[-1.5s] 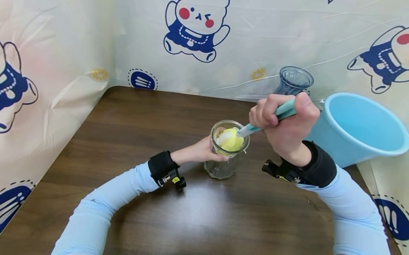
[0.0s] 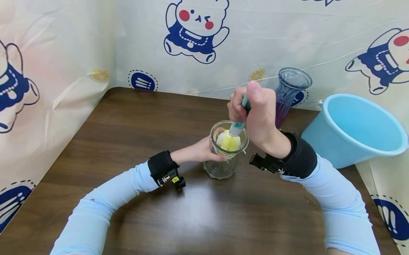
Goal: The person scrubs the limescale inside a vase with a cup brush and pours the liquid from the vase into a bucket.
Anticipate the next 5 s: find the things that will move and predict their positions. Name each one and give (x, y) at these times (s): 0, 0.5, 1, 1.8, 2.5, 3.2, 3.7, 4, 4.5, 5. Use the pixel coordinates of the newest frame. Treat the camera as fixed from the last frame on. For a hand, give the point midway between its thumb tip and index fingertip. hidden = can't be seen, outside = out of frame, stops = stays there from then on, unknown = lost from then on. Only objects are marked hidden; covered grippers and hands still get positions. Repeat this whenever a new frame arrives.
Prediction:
cup brush with teal handle and yellow sponge: (236, 127) (235, 130) (231, 138) (233, 133) (242, 121) (232, 142) (235, 135) (243, 124) (247, 123) (235, 136)
right hand: (242, 102) (232, 104) (224, 113) (228, 103) (257, 73) (233, 105) (243, 93) (266, 78) (279, 81) (258, 104)

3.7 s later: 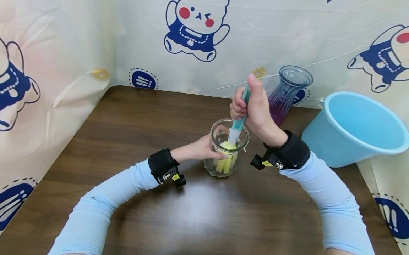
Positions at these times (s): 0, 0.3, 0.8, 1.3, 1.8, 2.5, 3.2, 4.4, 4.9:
cup brush with teal handle and yellow sponge: (235, 132) (243, 121) (247, 121) (235, 134) (230, 140) (251, 124) (236, 131) (233, 136) (243, 127)
right hand: (243, 91) (266, 75) (279, 78) (258, 102) (249, 109) (293, 94) (252, 109) (246, 111) (272, 98)

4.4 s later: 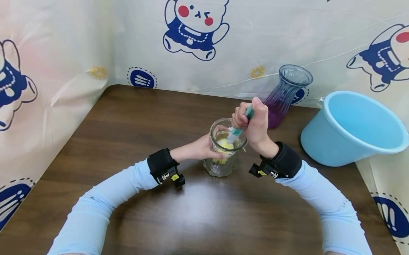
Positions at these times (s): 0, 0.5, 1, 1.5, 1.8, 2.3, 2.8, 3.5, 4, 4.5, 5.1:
cup brush with teal handle and yellow sponge: (233, 136) (243, 127) (253, 121) (284, 105) (302, 93) (303, 106) (301, 129) (308, 162) (311, 171) (302, 173) (296, 173)
right hand: (246, 111) (273, 98) (307, 85) (384, 68) (406, 54) (361, 66) (314, 85) (292, 120) (288, 133) (276, 144) (272, 149)

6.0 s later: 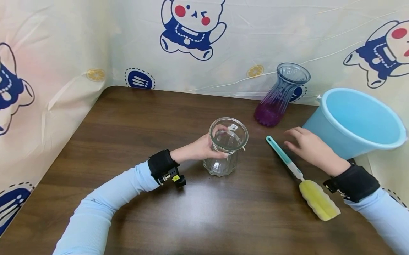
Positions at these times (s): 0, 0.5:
right hand: (281, 139) (313, 130)

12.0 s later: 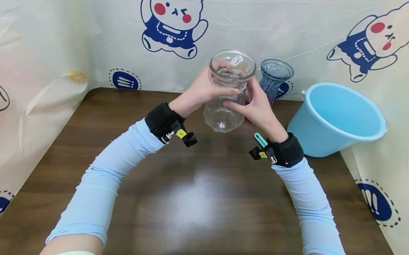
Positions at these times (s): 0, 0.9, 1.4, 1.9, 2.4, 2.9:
clear glass vase: (228, 94) (172, 113) (136, 120) (101, 125) (64, 134) (43, 144)
left hand: (228, 79) (167, 100) (129, 108) (87, 112) (50, 119) (29, 125)
right hand: (227, 86) (165, 105) (129, 114) (93, 118) (60, 127) (45, 135)

